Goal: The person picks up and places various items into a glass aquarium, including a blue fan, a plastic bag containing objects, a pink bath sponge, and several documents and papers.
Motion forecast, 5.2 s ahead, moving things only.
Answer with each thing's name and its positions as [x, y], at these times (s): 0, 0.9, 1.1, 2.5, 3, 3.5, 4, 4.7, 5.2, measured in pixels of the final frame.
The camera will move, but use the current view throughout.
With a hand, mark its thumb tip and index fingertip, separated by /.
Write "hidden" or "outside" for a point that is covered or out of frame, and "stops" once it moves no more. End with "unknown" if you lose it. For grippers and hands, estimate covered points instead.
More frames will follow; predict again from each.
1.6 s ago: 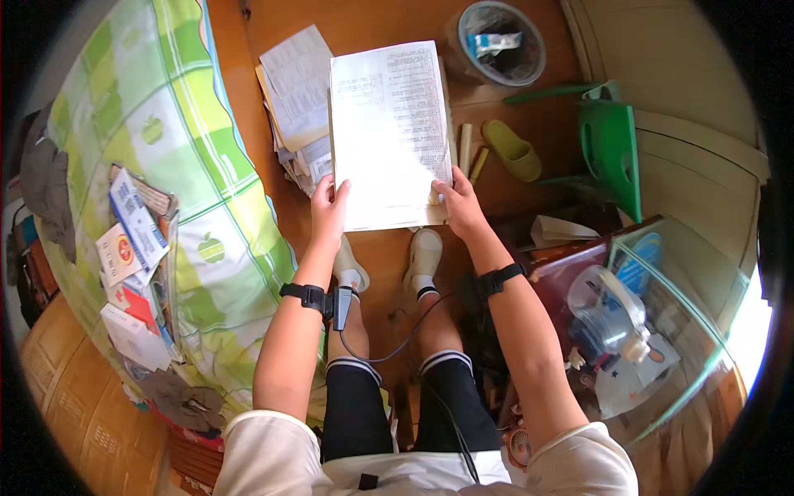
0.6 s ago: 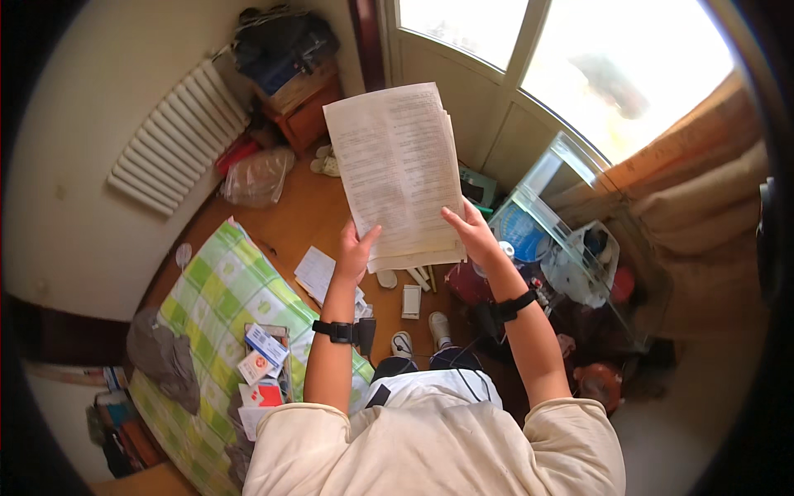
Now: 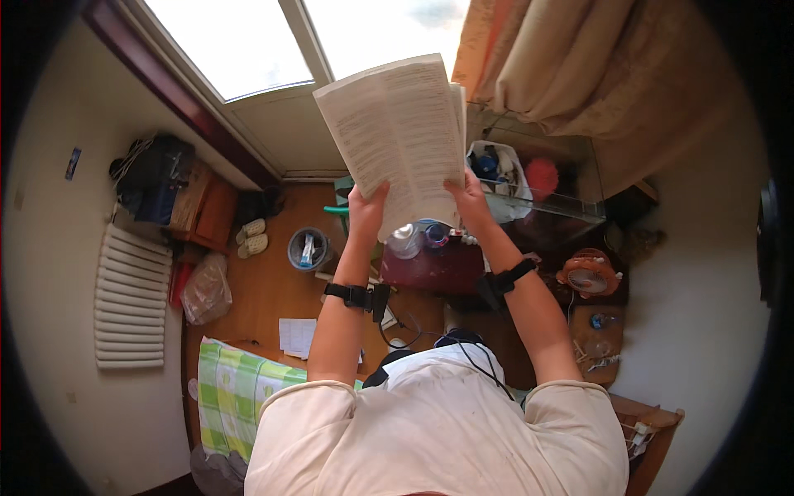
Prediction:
stack of white printed papers: [397, 143] [469, 131] [469, 133] [414, 112] [454, 156] [427, 164] [417, 177] [420, 192] [414, 197]
left hand: [385, 183]/[383, 173] [446, 145]/[444, 142] [445, 146]/[445, 143] [386, 124]/[386, 124] [414, 168]/[413, 166] [418, 181]/[418, 184] [414, 193]/[416, 194] [418, 202]/[417, 204] [416, 204]/[413, 207]
right hand: [448, 177]/[444, 163] [493, 156]/[493, 148] [491, 161]/[491, 153] [475, 123]/[474, 134] [478, 157]/[475, 154] [458, 168]/[453, 163] [440, 184]/[433, 185] [446, 194]/[448, 202] [442, 194]/[451, 192]

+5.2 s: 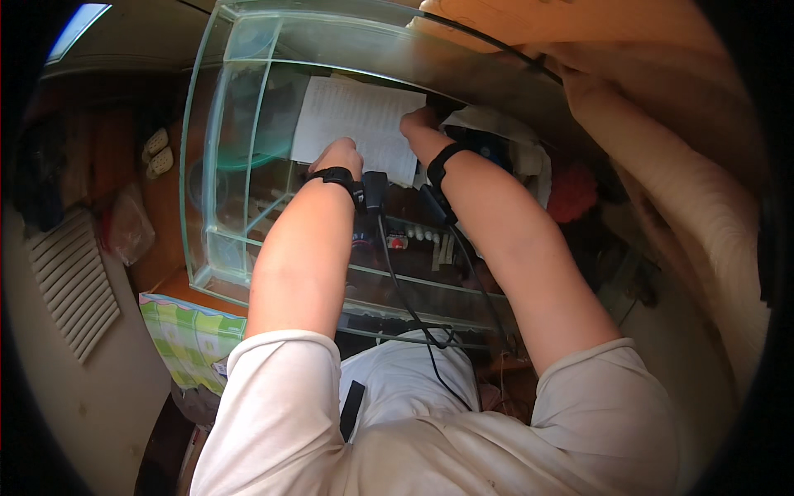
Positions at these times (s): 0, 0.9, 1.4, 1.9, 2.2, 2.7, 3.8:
left hand: [358, 152]/[355, 149] [353, 137]/[356, 142] [368, 111]/[369, 123] [358, 118]/[373, 108] [202, 220]/[215, 204] [171, 346]/[170, 336] [239, 309]/[243, 303]
right hand: [414, 116]/[430, 111] [420, 100]/[436, 91] [426, 97]/[430, 100] [429, 110]/[416, 111] [225, 229]/[219, 209] [162, 345]/[162, 340] [238, 285]/[241, 284]

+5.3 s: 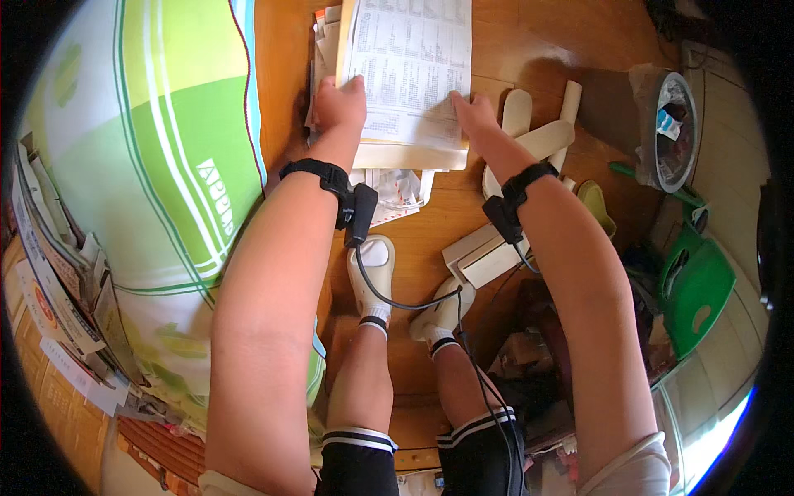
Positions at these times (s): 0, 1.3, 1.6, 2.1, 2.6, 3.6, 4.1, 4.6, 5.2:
stack of printed sheets with yellow folder: [407, 72] [458, 96] [483, 108] [704, 227] hidden hidden [644, 477] [649, 447] [657, 411]
left hand: [361, 78]/[341, 80] [377, 110]/[359, 108] [430, 123]/[408, 130] [612, 315]/[604, 231] unknown
right hand: [456, 96]/[464, 104] [499, 129]/[498, 125] [527, 160]/[525, 147] [712, 313]/[707, 270] unknown

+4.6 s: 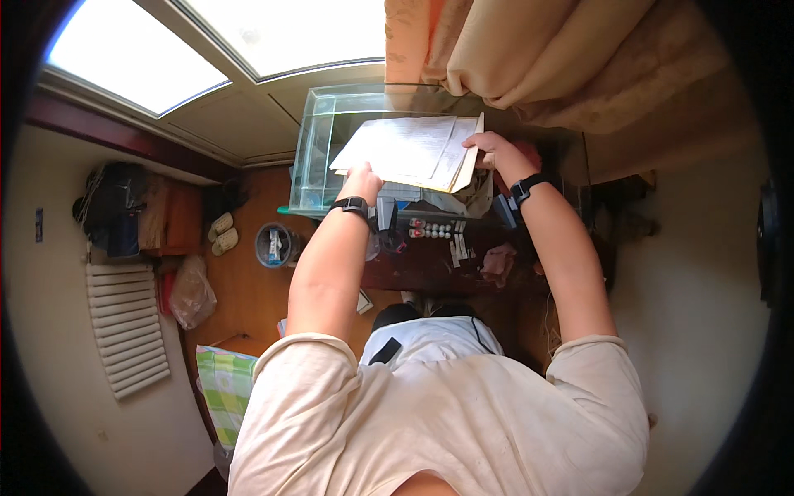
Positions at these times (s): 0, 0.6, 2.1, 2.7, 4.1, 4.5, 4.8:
stack of printed sheets with yellow folder: [409, 151] [387, 163] [380, 176] [384, 169] stops
left hand: [370, 192]/[370, 187] [371, 191]/[368, 194] [374, 178]/[372, 189] [377, 161]/[389, 174] [361, 163]/[368, 166] [297, 246]/[306, 251] [261, 324]/[268, 325]
right hand: [461, 144]/[459, 142] [424, 155]/[423, 156] [408, 182]/[413, 184] [417, 172]/[422, 180] [376, 138]/[375, 144] [303, 228]/[304, 231] [260, 310]/[262, 308]

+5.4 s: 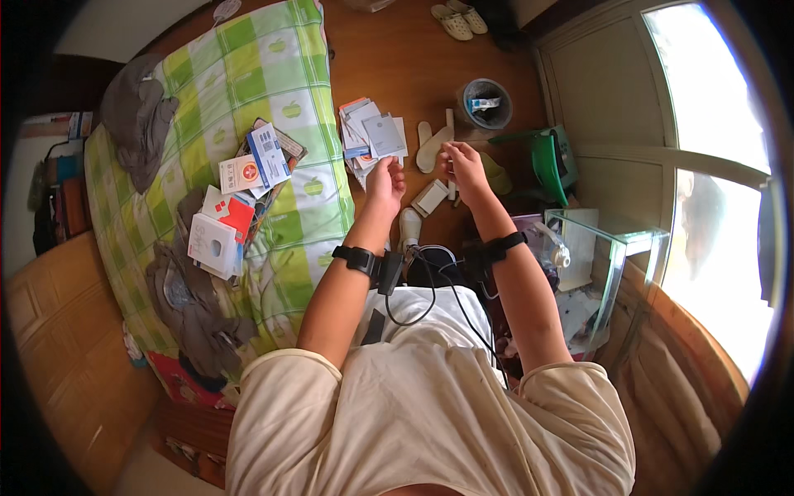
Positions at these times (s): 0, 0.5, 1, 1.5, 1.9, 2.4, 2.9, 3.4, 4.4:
bundle of booklets and white handled bag: [383, 135] [383, 135] [383, 135] [386, 136] [389, 120] [368, 124] [383, 132] [410, 129] [527, 128]
left hand: [391, 156]/[396, 158] [379, 168]/[380, 170] [369, 151]/[362, 152] [377, 150]/[371, 149] [360, 141]/[351, 144] [364, 135]/[354, 140] [373, 140]/[366, 139] [398, 140]/[396, 136] [493, 104]/[485, 94]
right hand: [448, 145]/[445, 146] [415, 156]/[415, 160] [402, 146]/[408, 146] [397, 143]/[407, 147] [404, 126]/[407, 125] [388, 131]/[392, 126] [397, 145]/[400, 140] [429, 139]/[434, 132] [556, 171]/[554, 161]

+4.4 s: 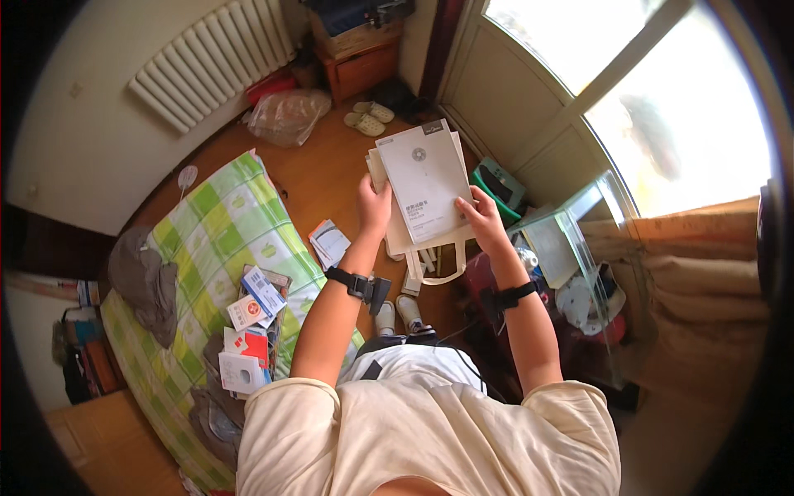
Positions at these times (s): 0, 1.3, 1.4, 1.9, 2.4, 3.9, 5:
bundle of booklets and white handled bag: [422, 184] [610, 315] [609, 310] [611, 264] [597, 256] [541, 240] [592, 223]
left hand: [393, 182]/[385, 177] [598, 286]/[592, 264] [596, 280]/[591, 265] [588, 240]/[585, 230] [580, 241]/[578, 233] [541, 237]/[534, 244] [595, 227]/[595, 230]
right hand: [459, 200]/[456, 194] [606, 334]/[617, 326] [615, 329]/[621, 320] [631, 292]/[620, 285] [611, 274]/[606, 274] [551, 254]/[550, 255] [605, 232]/[600, 232]

